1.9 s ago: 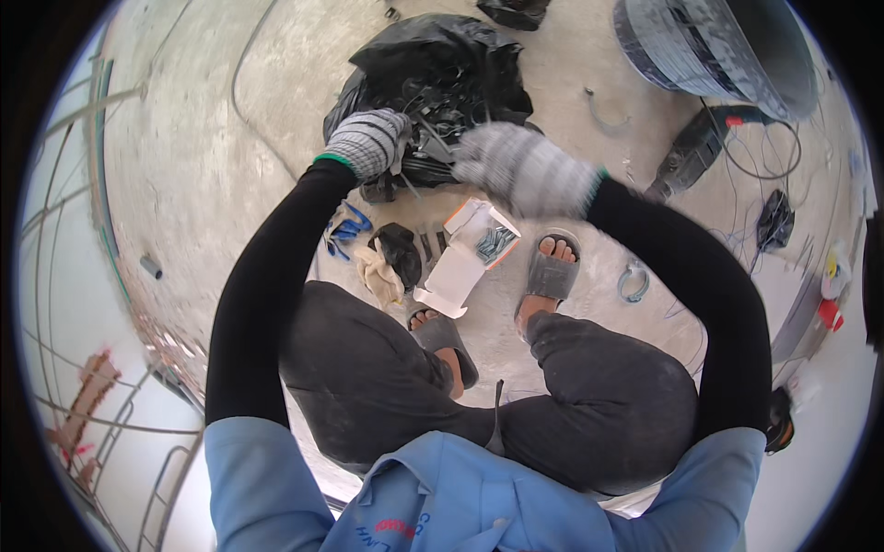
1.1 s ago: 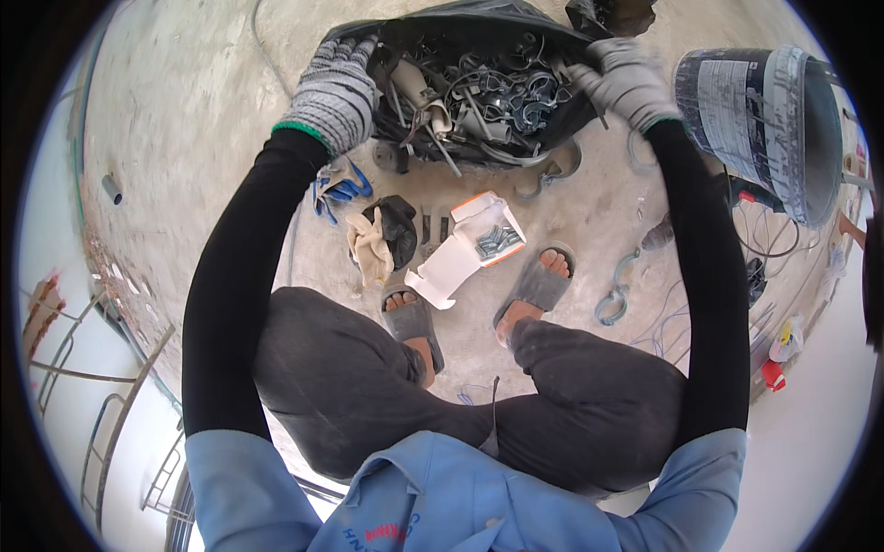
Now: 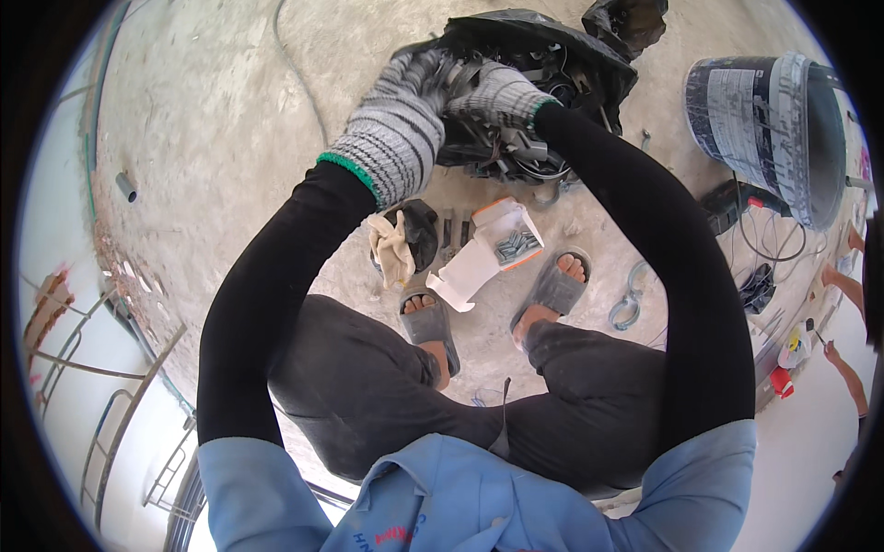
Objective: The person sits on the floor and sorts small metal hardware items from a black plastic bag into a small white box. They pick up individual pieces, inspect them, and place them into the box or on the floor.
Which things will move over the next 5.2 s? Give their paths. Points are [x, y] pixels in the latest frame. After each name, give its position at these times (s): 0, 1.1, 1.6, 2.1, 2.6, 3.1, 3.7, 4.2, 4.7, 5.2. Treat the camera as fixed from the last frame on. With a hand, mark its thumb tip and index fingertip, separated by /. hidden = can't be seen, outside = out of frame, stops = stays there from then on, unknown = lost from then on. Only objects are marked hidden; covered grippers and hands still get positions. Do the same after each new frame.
black plastic bag of hardware: [532, 94] [486, 104] [495, 100] [509, 96] [512, 98] [505, 101] [493, 95] [526, 97] [513, 85] [516, 96]
white plastic pipe fitting: hidden [536, 88] [476, 91] [504, 148] stops
half-ring metal pipe clamp: hidden hidden hidden hidden [575, 147] [682, 177] [681, 155] stops
left hand: [427, 145]/[430, 120] [401, 159]/[388, 134] [405, 155]/[392, 122] [405, 153]/[389, 123] [428, 151]/[407, 144] [454, 138]/[457, 124] [454, 142]/[450, 130] [505, 36]/[514, 4] [449, 38]/[465, 3] [451, 16]/outside
right hand: [449, 113]/[469, 84] [545, 99]/[553, 81] [482, 116]/[492, 90] [476, 120]/[482, 104] [608, 146]/[605, 143] [677, 201]/[679, 196] [664, 193]/[671, 193] [563, 62]/[582, 59] [544, 74]/[551, 56] [507, 72]/[507, 64]

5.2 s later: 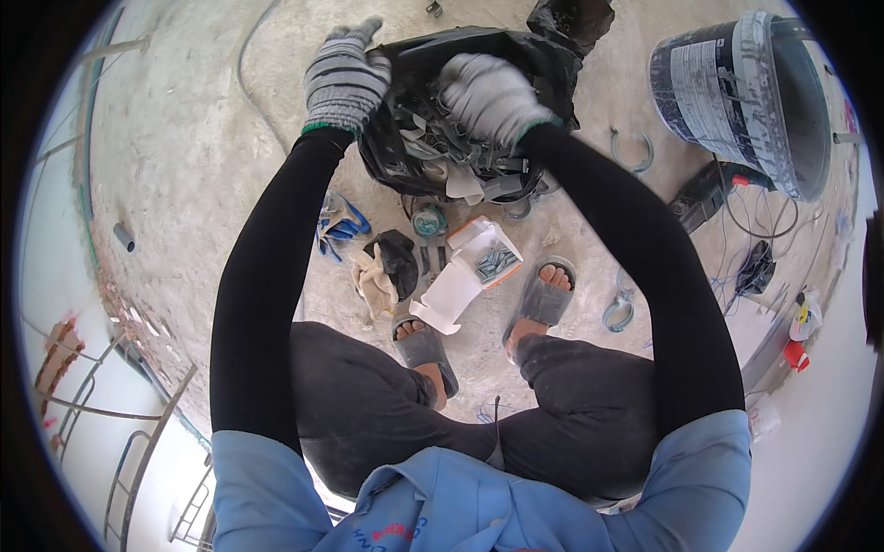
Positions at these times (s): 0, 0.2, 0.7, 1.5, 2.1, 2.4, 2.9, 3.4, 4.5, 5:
black plastic bag of hardware: [463, 117] [468, 114] [474, 109] [467, 98] [421, 122] [431, 121] [451, 116] [443, 110] [452, 109] [451, 106]
left hand: [386, 50]/[382, 15] [409, 35]/[399, 16] [439, 166]/[445, 132] [374, 196]/[373, 200] [357, 194]/[366, 192] [355, 187]/[368, 183] [348, 192]/[363, 180] [357, 180]/[369, 171] [348, 184]/[360, 171] [344, 181]/[359, 168]
right hand: [451, 95]/[451, 86] [494, 40]/[499, 36] [498, 54]/[507, 51] [474, 46]/[469, 44] [443, 52]/[452, 49] [474, 56]/[478, 49] [492, 68]/[482, 66] [465, 77]/[477, 61] [524, 114]/[526, 80] [548, 95]/[563, 101]

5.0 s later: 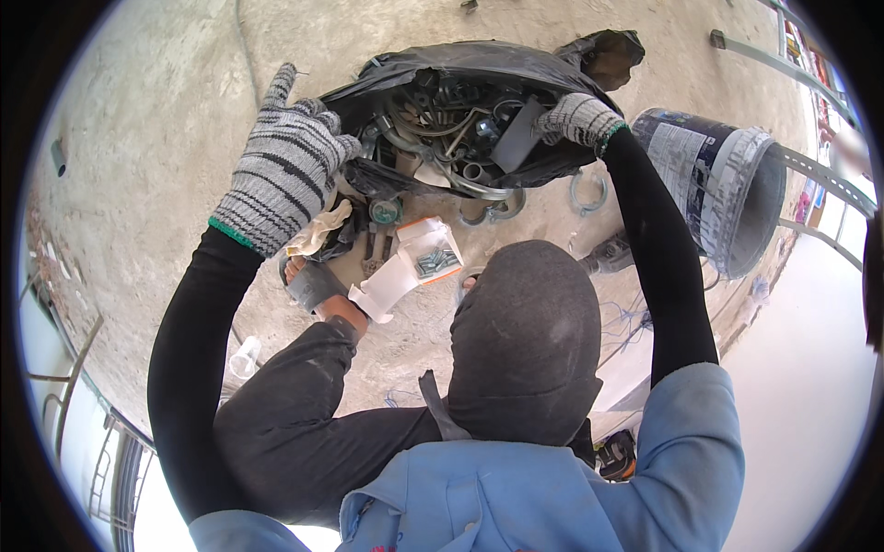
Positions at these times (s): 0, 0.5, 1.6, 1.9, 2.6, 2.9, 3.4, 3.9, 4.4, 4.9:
black plastic bag of hardware: [463, 117] [462, 122] [464, 124] [469, 120] [469, 100] [470, 101] [467, 111] [475, 111] [454, 115] [454, 115]
flat grey rectangular plate: [517, 135] [519, 186] [546, 222] stops
left hand: [331, 159]/[347, 148] [329, 161]/[346, 150] [385, 173]/[401, 168] [361, 171]/[384, 161] [362, 158]/[387, 148] [365, 161]/[387, 152] [360, 159]/[375, 152] [370, 166]/[386, 159] [358, 180]/[376, 165] [365, 183]/[384, 167]
right hand: [538, 125]/[547, 133] [570, 198]/[555, 177] [475, 155]/[501, 130] [498, 115]/[507, 126] [545, 68]/[543, 67] [542, 65]/[540, 58] [541, 88]/[531, 80] [539, 100]/[530, 76] [484, 143]/[466, 103] [490, 107]/[494, 86]

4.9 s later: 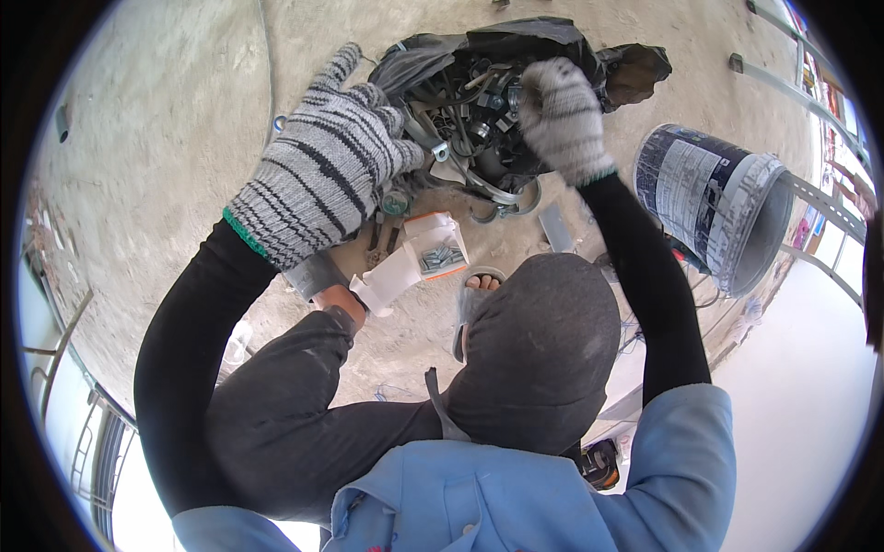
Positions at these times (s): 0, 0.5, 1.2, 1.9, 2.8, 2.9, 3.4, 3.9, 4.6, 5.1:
black plastic bag of hardware: [483, 108] [485, 110] [474, 125] [474, 126] [486, 122] stops
small shiny metal clamp: hidden hidden hidden hidden [575, 230] [602, 220] [585, 141] stops
large curved metal clamp strap: hidden hidden hidden [501, 190] [543, 254] [551, 253] [568, 169] [557, 167] [469, 172] [518, 163]
half-ring metal pipe clamp: hidden hidden hidden hidden hidden hidden hidden [516, 159] [500, 123] [689, 299]
left hand: [389, 168]/[409, 154] [396, 209]/[411, 197] [380, 215]/[394, 199] [387, 240]/[398, 219] [483, 195]/[492, 186] [504, 167]/[512, 150] [499, 169]/[497, 161] [489, 165]/[477, 145] [427, 134]/[416, 116] [545, 293]/[567, 192]
right hand: [516, 106]/[522, 86] [480, 187]/[473, 175] [523, 71]/[535, 50] [517, 199]/[521, 186] [571, 223]/[564, 217] [590, 223]/[582, 216] [589, 141]/[585, 135] [583, 141]/[581, 133] [510, 148]/[512, 131] [599, 305]/[568, 258]

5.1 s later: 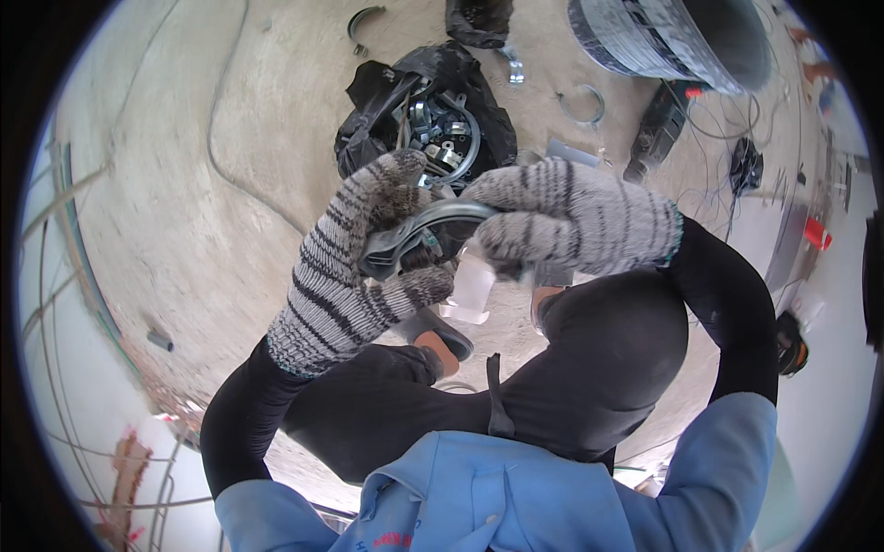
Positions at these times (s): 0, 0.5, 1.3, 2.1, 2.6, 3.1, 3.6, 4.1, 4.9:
half-ring metal pipe clamp: [598, 101] [598, 101] [598, 101] [598, 101] [598, 101] [598, 101] [583, 105] [624, 236] [671, 280]
half-ring metal pipe clamp: [569, 115] [569, 115] [569, 115] [569, 115] [569, 115] [569, 115] [569, 115] [573, 122] [626, 271]
half-ring metal pipe clamp: [431, 221] [568, 243] [602, 270] [613, 269] [618, 284] stops
left hand: [434, 270]/[411, 184] [547, 224]/[557, 194] [412, 161]/[427, 135] [453, 207]/[449, 182] [458, 208]/[453, 183] [452, 212]/[451, 186] [510, 199]/[504, 186] [566, 121]/[565, 111] [609, 253]/[606, 242]
right hand: [486, 245]/[458, 223] [541, 249]/[518, 236] [604, 276]/[602, 271] [606, 267]/[621, 267] [596, 247]/[606, 246] [591, 237]/[590, 232] [573, 96]/[579, 98] [604, 237]/[602, 220] [641, 280]/[643, 261]

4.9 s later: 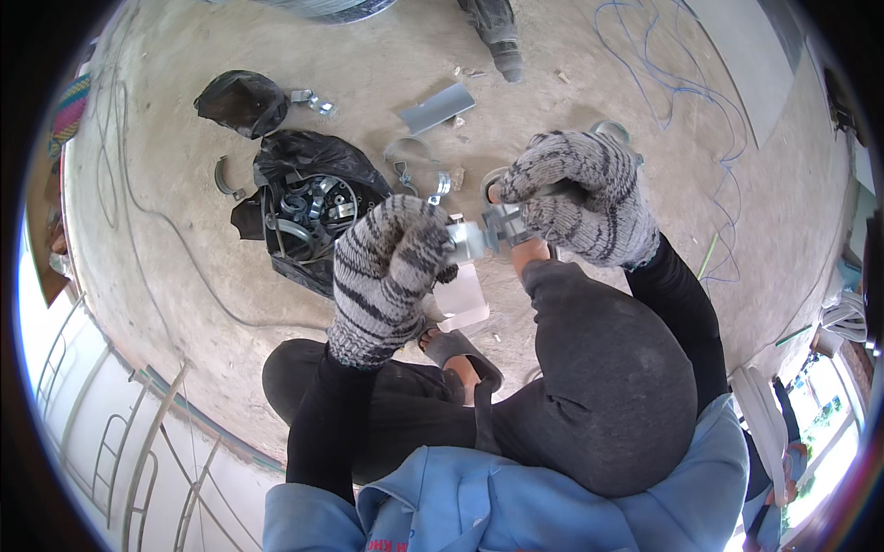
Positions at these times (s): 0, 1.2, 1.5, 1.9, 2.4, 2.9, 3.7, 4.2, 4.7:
half-ring metal pipe clamp: [508, 221] [437, 157] [446, 133] [484, 166] [485, 187] [449, 190] [445, 195] [454, 220] [465, 221]
half-ring metal pipe clamp: [466, 240] [419, 246] [439, 235] [442, 172] [486, 250] [473, 258] [466, 250] [457, 259] [467, 261]
left hand: [428, 235]/[429, 216] [384, 193]/[418, 210] [474, 227]/[424, 168] [432, 230]/[428, 183] [444, 223]/[456, 242] [434, 232]/[422, 201] [408, 189]/[428, 173] [414, 199]/[423, 202] [425, 203]/[434, 206]
right hand: [524, 222]/[509, 191] [474, 195]/[451, 141] [500, 193]/[479, 150] [475, 191]/[449, 200] [480, 200]/[473, 174] [469, 202]/[446, 171] [467, 214]/[444, 185] [536, 166]/[541, 155] [554, 162]/[553, 155]

